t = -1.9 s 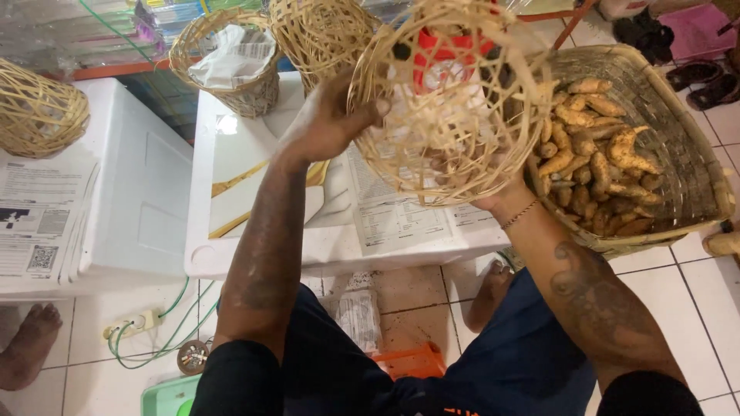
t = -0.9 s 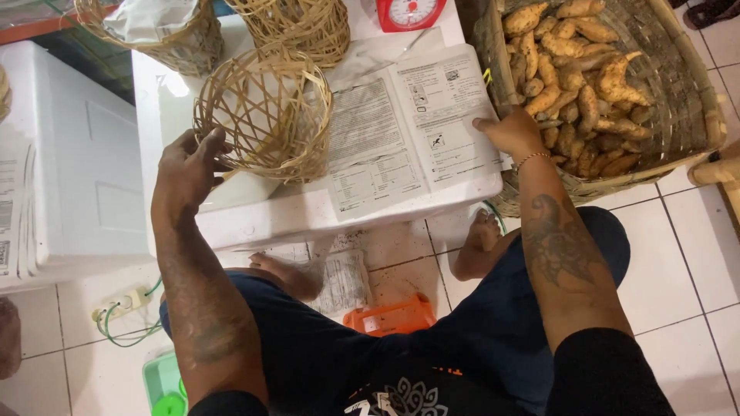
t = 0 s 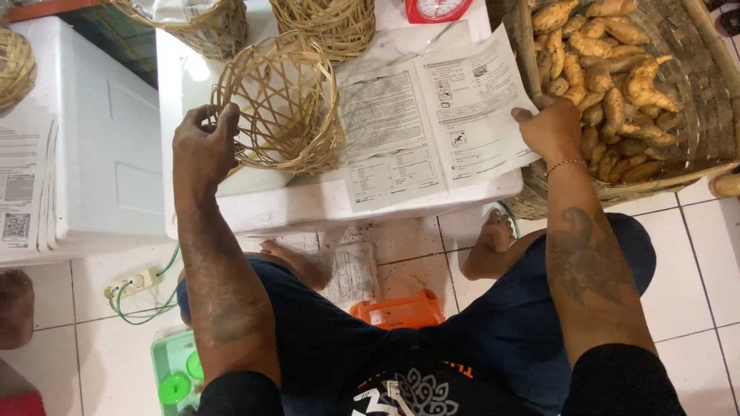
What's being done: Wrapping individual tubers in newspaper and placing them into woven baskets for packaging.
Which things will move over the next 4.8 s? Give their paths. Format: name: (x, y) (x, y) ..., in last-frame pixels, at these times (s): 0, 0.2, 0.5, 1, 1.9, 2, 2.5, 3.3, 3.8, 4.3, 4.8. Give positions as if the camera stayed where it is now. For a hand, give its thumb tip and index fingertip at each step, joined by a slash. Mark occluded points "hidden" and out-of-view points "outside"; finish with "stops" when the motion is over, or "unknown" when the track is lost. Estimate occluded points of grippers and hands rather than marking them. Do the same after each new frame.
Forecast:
small open-weave bamboo basket: (277, 104) (284, 102) (303, 106) (348, 118) hidden hidden hidden (329, 102) (364, 112) (376, 108) (377, 114)
printed paper sheet: (434, 121) (446, 122) (488, 253) (407, 274) (349, 139) (343, 134) (352, 120) (349, 139) (339, 151) (381, 149) (359, 158)
left hand: (230, 102)/(214, 111) (229, 118)/(232, 116) (236, 112)/(243, 107) (280, 97)/(293, 96) (281, 103)/(333, 106) (291, 118)/(333, 108) (301, 105)/(322, 99) (327, 113)/(331, 72) (322, 116)/(335, 83) (322, 111)/(334, 78) (331, 95)/(326, 66)
right hand: (520, 112)/(533, 107) (536, 105)/(546, 93) (570, 237)/(561, 237) (490, 336)/(494, 345) (404, 43)/(398, 19) (400, 40)/(396, 21) (373, 160)/(377, 129) (342, 169)/(341, 152) (363, 156)/(371, 146) (387, 161)/(386, 156) (406, 88)/(410, 57)

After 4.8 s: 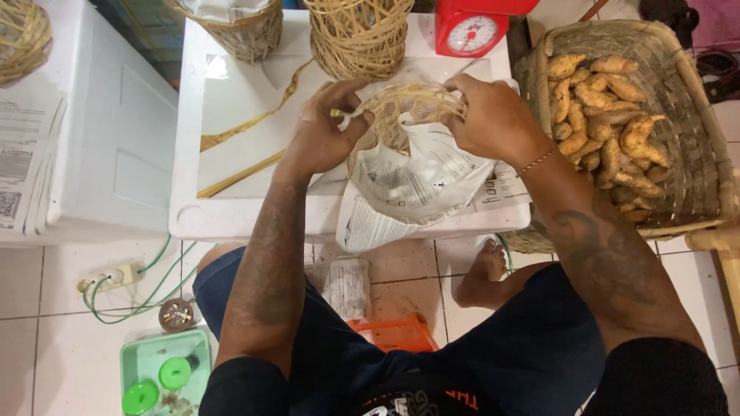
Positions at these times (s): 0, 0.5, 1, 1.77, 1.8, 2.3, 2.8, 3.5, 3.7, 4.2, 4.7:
small open-weave bamboo basket: (410, 139) (445, 133) (419, 163) (423, 172) (423, 171) (423, 163) (424, 175) stops
printed paper sheet: (416, 183) (399, 128) (382, 155) (386, 160) (385, 160) (385, 146) stops
left hand: (371, 115)/(370, 87) (375, 116)/(342, 94) (345, 144)/(353, 119) (363, 137)/(379, 109) (366, 139)/(382, 110) (358, 135)/(366, 100) (361, 136)/(370, 105) (359, 140)/(369, 109) stops
right hand: (442, 118)/(448, 89) (462, 174)/(474, 159) (442, 275)/(458, 260) (374, 198)/(385, 176) (374, 200)/(388, 172) (512, 128)/(528, 127) (522, 152)/(530, 176) (526, 156)/(531, 172) (530, 155)/(526, 172) (528, 161)/(532, 166) (524, 163)/(527, 172)

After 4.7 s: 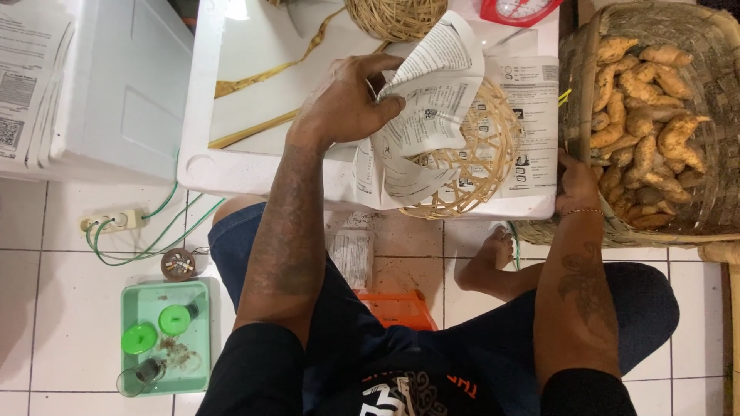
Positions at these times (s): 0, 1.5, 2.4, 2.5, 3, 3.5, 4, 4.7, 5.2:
small open-weave bamboo basket: (457, 147) (455, 147) (431, 126) (414, 122) (398, 126) (402, 113) (429, 115) (442, 115) (437, 95)
printed paper sheet: (421, 114) (420, 116) (389, 98) (372, 96) (361, 99) (358, 95) (383, 92) (407, 104) (397, 86)
printed paper sheet with pictures: (523, 129) (523, 129) (523, 129) (523, 129) (496, 134) (504, 134) (537, 123) (558, 145) (537, 127)
left hand: (398, 101)/(412, 67) (401, 103)/(411, 68) (348, 80)/(360, 41) (333, 76)/(342, 38) (331, 82)/(330, 40) (337, 86)/(317, 43) (375, 76)/(344, 22) (392, 82)/(402, 69) (369, 69)/(383, 55)
right hand: (558, 149)/(557, 158) (554, 150)/(563, 166) (564, 169)/(561, 166) (564, 170)/(560, 167) (585, 165)/(580, 162) (584, 177)/(611, 163) (592, 175)/(587, 178) (552, 182)/(586, 154) (562, 177)/(585, 171)

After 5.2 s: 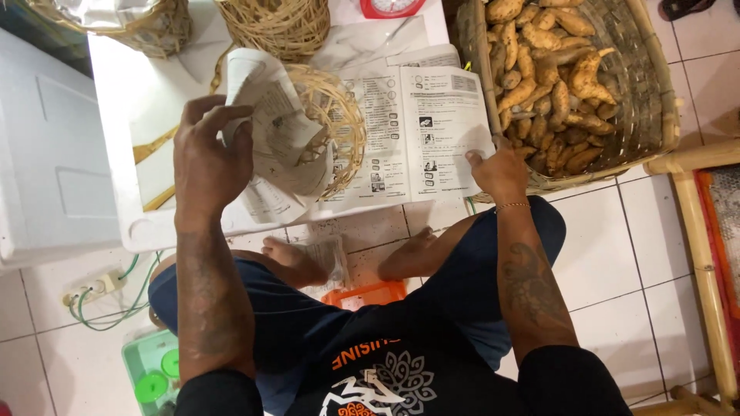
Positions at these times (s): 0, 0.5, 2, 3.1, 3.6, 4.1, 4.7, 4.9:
small open-weave bamboo basket: (314, 129) (315, 130) (310, 128) (306, 124) (302, 124) stops
printed paper sheet: (275, 133) (273, 130) (273, 132) (267, 130) (265, 129) (259, 137) stops
printed paper sheet with pictures: (407, 136) (408, 132) (396, 128) (385, 123) (383, 122) (386, 136) (381, 132) (387, 134)
left hand: (244, 127)/(252, 112) (241, 126)/(248, 113) (247, 123)/(250, 113) (243, 127)/(242, 112) (242, 126)/(241, 111) (215, 141)/(228, 118) stops
right hand: (473, 153)/(495, 141) (479, 163)/(496, 154) (403, 109)/(400, 63) (403, 106)/(396, 64) (400, 97)/(399, 65) (400, 77)/(405, 75) (397, 109)/(403, 80) (400, 86)/(406, 84)

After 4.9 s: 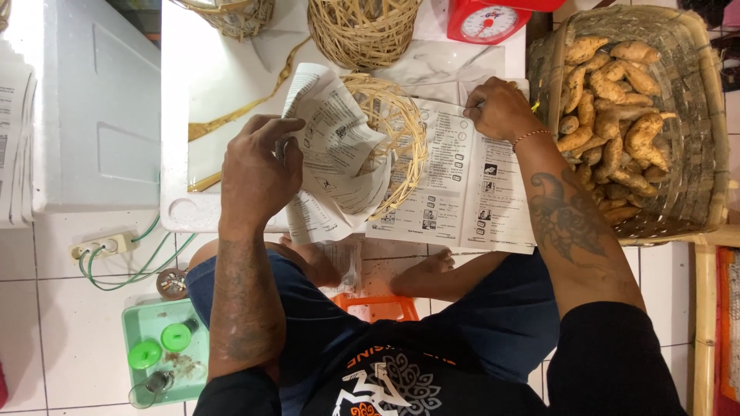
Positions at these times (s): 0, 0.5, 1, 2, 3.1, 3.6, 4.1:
small open-weave bamboo basket: (373, 148) (372, 145) (378, 152) hidden hidden hidden (375, 178)
printed paper sheet: (333, 148) (330, 145) (337, 152) hidden hidden hidden (386, 143)
printed paper sheet with pictures: (466, 176) (475, 105) (544, 159) (389, 195) (364, 188) (372, 174) (501, 205)
left hand: (291, 144)/(304, 122) (287, 142)/(300, 122) (294, 141)/(311, 124) (344, 124)/(352, 115) (328, 124)/(338, 113) (324, 137)/(322, 121) (317, 136)/(311, 121)
right hand: (463, 112)/(469, 111) (547, 66)/(548, 72) (618, 117)/(618, 143) (463, 141)/(470, 151) (437, 140)/(445, 144) (445, 144)/(453, 142) (512, 172)/(514, 145)

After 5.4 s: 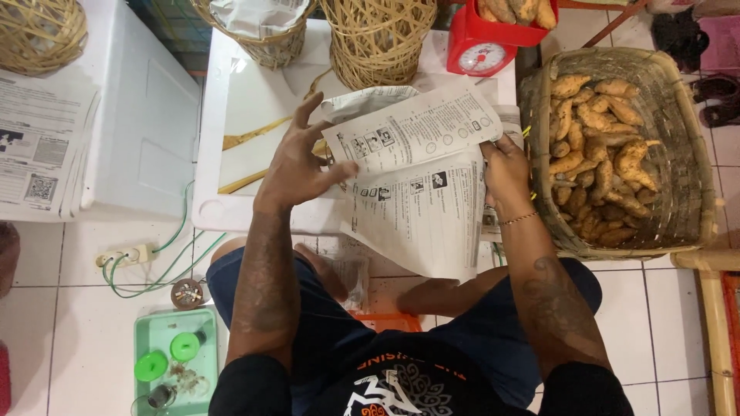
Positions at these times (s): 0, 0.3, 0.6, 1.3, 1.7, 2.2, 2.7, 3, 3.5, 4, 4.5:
small open-weave bamboo basket: (335, 162) (337, 181) (336, 172) (334, 151) (333, 138) hidden hidden hidden hidden hidden hidden
printed paper sheet with pictures: (416, 173) (417, 179) (425, 176) (426, 156) (419, 163) (407, 172) (402, 168) (399, 164) (401, 161) (402, 149) (396, 141)
left hand: (373, 173)/(350, 132) (342, 129)/(339, 121) (338, 118)/(331, 123) (353, 108)/(348, 111) (366, 126)/(348, 115) (357, 124)/(352, 122) (350, 153)/(347, 115) (361, 127)/(351, 118) (352, 90)/(339, 93) (402, 76)/(387, 74) (415, 68)/(408, 61)
right hand: (481, 145)/(483, 131) (488, 157)/(532, 122) (399, 267)/(387, 236) (420, 231)/(405, 211) (420, 248)/(401, 229) (419, 264)/(389, 251) (383, 188)/(380, 146) (375, 193)/(369, 154) (378, 226)/(370, 186) (382, 228)/(367, 202) (390, 217)/(376, 194)

